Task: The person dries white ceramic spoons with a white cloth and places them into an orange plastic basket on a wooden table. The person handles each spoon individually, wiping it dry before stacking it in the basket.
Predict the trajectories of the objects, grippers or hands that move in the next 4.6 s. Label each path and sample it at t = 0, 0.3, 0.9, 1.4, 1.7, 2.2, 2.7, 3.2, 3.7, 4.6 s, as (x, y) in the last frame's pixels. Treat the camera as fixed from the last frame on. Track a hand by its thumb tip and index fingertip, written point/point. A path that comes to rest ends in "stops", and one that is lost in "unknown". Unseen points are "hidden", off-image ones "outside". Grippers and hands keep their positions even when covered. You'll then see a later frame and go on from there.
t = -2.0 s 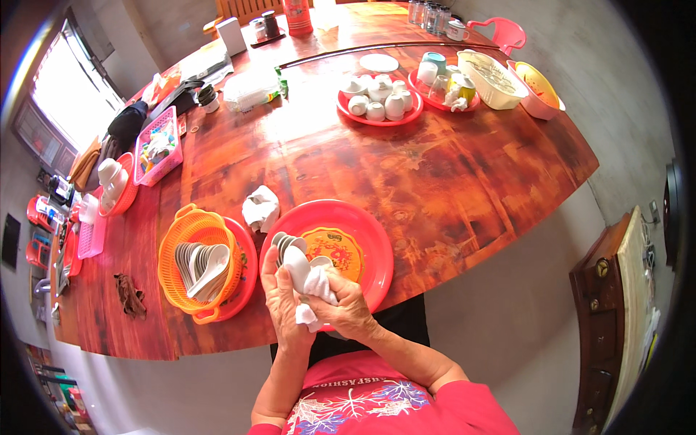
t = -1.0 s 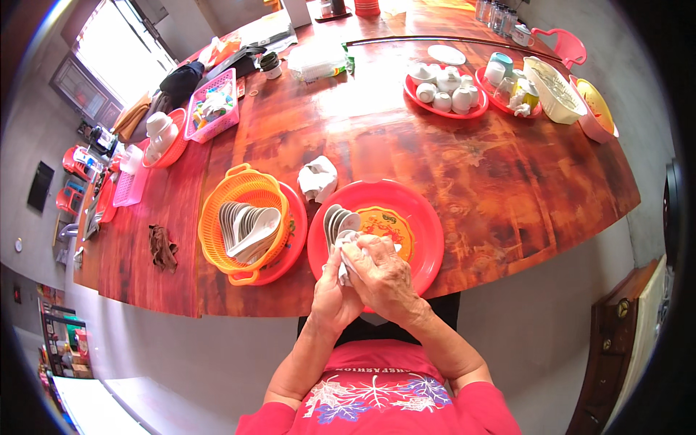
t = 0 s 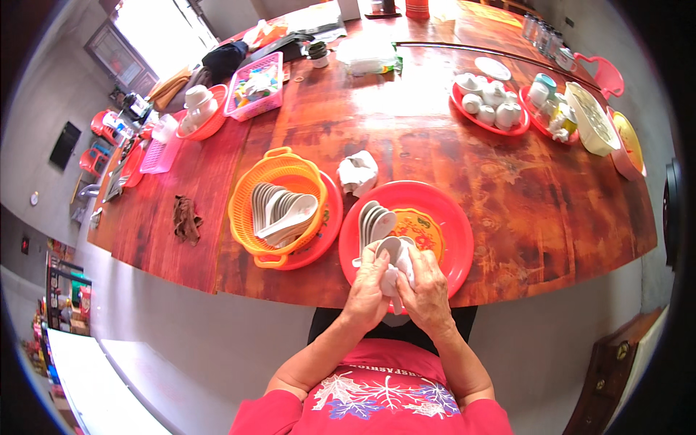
white drying cloth: (398, 274) (386, 302) (395, 320) (396, 321) (398, 320) (417, 310) (433, 311) stops
white ceramic spoon: (388, 252) (371, 246) (283, 203) (280, 197) (283, 204) stops
white ceramic spoon: (383, 225) (383, 225) (383, 225) (383, 225) (383, 225) (383, 225) (383, 225) (382, 225) (401, 226) (405, 233)
stack of white ceramic spoons: (370, 219) (370, 219) (370, 219) (370, 219) (370, 219) (370, 219) (370, 219) (370, 215) (399, 212) (404, 218)
left hand: (383, 251)/(389, 241) (372, 241)/(369, 230) (291, 201)/(291, 198) (276, 196)/(273, 194) (280, 203)/(274, 199) (340, 235)/(335, 227) (375, 266)/(359, 260) (374, 234)/(358, 211) (395, 225)/(390, 203) (374, 267)/(373, 255)
right hand: (402, 274)/(409, 247) (390, 304)/(389, 284) (401, 320)/(395, 300) (401, 321)/(396, 301) (402, 320)/(398, 301) (419, 312)/(417, 293) (435, 311)/(433, 294) (433, 312)/(430, 295) stops

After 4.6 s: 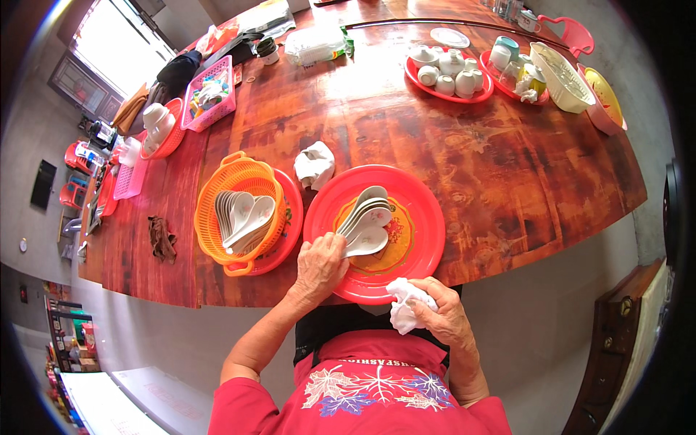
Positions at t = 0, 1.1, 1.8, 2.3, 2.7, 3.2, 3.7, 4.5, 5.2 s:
white drying cloth: (408, 303) (405, 311) (424, 296) (429, 295) (424, 298) (423, 300) (423, 300) (427, 299) (384, 233)
white ceramic spoon: (372, 220) (370, 219) (370, 219) (364, 226) (374, 248) (380, 250) (376, 230) (381, 233) hidden
white ceramic spoon: (368, 241) (375, 251) (380, 254) stops
left hand: (345, 259)/(342, 247) (361, 273)/(350, 261) (352, 243)/(340, 241) (338, 238)/(332, 239) (349, 263)/(345, 267) (357, 264)/(363, 257) (352, 251)/(358, 240) (349, 249)/(352, 225) (371, 259)/(379, 250)
right hand: (409, 305)/(407, 285) (407, 306)/(402, 290) (427, 291)/(422, 282) (431, 291)/(426, 282) (427, 293)/(423, 285) (425, 295)/(419, 286) (426, 296)/(421, 285) (431, 294)/(426, 285) (383, 246)/(386, 226)

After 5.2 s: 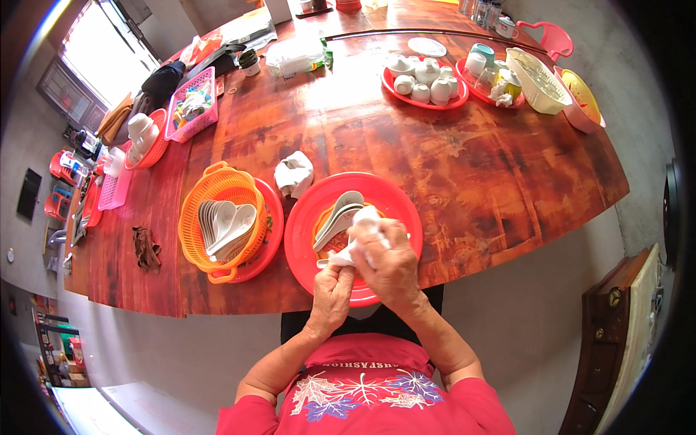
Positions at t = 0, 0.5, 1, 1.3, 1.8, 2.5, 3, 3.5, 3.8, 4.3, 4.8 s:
white drying cloth: (362, 236) (357, 229) (377, 218) (362, 235) (380, 219) (395, 210) (387, 238) (370, 247) (387, 242) (376, 243) (373, 289)
white ceramic spoon: hidden hidden (362, 256) (354, 262) (364, 245) (375, 248) (380, 281) (360, 232) (375, 232) (360, 233) (325, 226)
left hand: (351, 262)/(358, 254) (350, 264)/(360, 257) (357, 273)/(362, 255) (353, 266)/(357, 250) (360, 269)/(364, 251) (361, 273)/(367, 257) (368, 277)/(379, 292) (353, 260)/(362, 260) (368, 268)/(363, 260) (358, 235)/(357, 227) (311, 217)/(314, 216)
right hand: (362, 248)/(363, 228) (356, 255)/(352, 231) (377, 234)/(375, 218) (369, 249)/(367, 236) (377, 236)/(379, 225) (390, 229)/(390, 214) (386, 238)/(376, 220) (356, 259)/(359, 238) (375, 240)/(368, 229) (365, 249)/(359, 241) (364, 289)/(359, 284)

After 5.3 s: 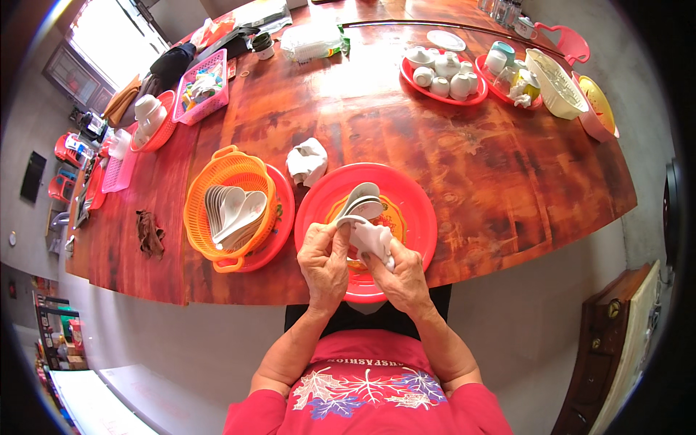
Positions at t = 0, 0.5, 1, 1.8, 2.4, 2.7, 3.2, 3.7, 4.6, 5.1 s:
white drying cloth: (373, 241) (389, 277) (353, 254) (353, 262) (348, 246) (351, 252) (340, 246) (344, 263) (339, 264) (353, 235)
white ceramic spoon: (351, 224) (335, 228) (356, 232) hidden hidden hidden hidden hidden (342, 235) (344, 252)
left hand: (349, 227)/(350, 222) (325, 224)/(324, 217) (347, 235)/(349, 241) (363, 261)/(374, 256) (320, 234)/(357, 220) (333, 242)/(364, 227) (311, 227)/(341, 208) (324, 235)/(340, 219) (320, 238)/(346, 227) (320, 232)/(348, 222)
right hand: (366, 254)/(369, 237) (394, 280)/(386, 266) (365, 272)/(363, 247) (365, 257)/(357, 238) (355, 273)/(350, 251) (361, 258)/(355, 241) (341, 269)/(349, 241) (344, 277)/(349, 260) (346, 284)/(336, 253) (356, 259)/(347, 229)

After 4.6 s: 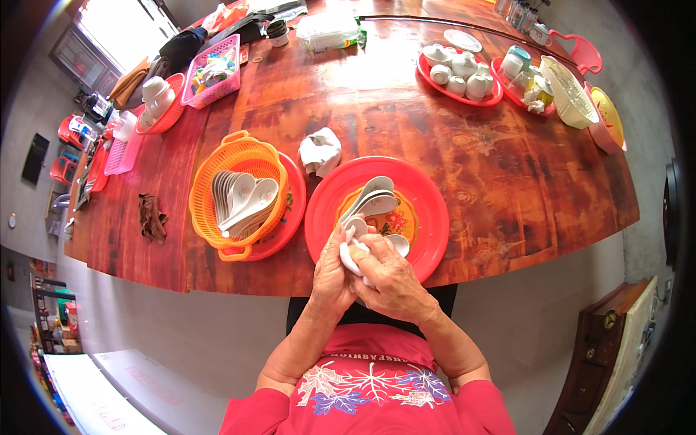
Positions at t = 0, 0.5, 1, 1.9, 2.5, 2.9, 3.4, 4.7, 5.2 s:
white drying cloth: (352, 257) (368, 228) (366, 273) (383, 263) (374, 258) (394, 230) (402, 223) (378, 294) (403, 285)
white ceramic spoon: (356, 227) (357, 245) (355, 231) (335, 241) (349, 245) (370, 250) (371, 251) (267, 209) (242, 188)
left hand: (332, 229)/(360, 219) (334, 223)/(363, 214) (332, 226)/(357, 214) (306, 222)/(348, 212) (326, 231)/(371, 224) (346, 231)/(389, 225) (361, 234)/(383, 227) (269, 205)/(263, 196) (241, 190)/(240, 183)
right hand: (358, 278)/(349, 246) (369, 253)/(362, 221) (370, 268)/(359, 239) (374, 271)/(368, 252) (366, 254)/(372, 246) (393, 232)/(401, 222) (391, 241)/(395, 222) (376, 294)/(368, 287) (403, 284)/(394, 273)

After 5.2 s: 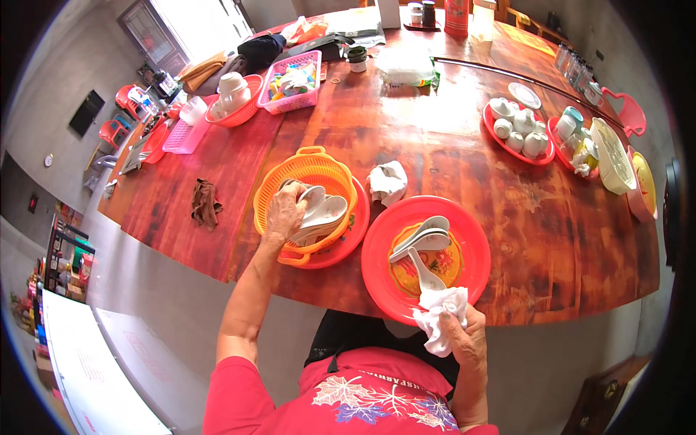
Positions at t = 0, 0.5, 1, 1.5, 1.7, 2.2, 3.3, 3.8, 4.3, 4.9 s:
white drying cloth: (442, 315) (482, 308) (486, 316) (485, 317) (483, 318) (482, 319) (477, 314) (480, 308) (455, 251) (456, 246)
white ceramic spoon: (428, 279) (428, 279) (430, 283) (428, 287) (430, 285) (428, 284) (426, 223) (415, 219) (438, 242) (436, 265)
left hand: (306, 200)/(305, 193) (339, 205)/(333, 185) (406, 269)/(411, 262) (414, 284)/(394, 281) (417, 276)/(395, 270) (409, 279)/(394, 287) (397, 243)/(397, 234) (393, 236)/(393, 237) (424, 263)/(430, 267) (421, 278)/(425, 279)
right hand: (443, 314)/(436, 303) (488, 307)/(483, 297) (492, 313)/(487, 304) (490, 315)/(485, 305) (489, 316)/(484, 306) (487, 317)/(483, 307) (481, 312)/(479, 299) (484, 305)/(485, 289) (447, 259)/(461, 239) (455, 253)/(467, 238)

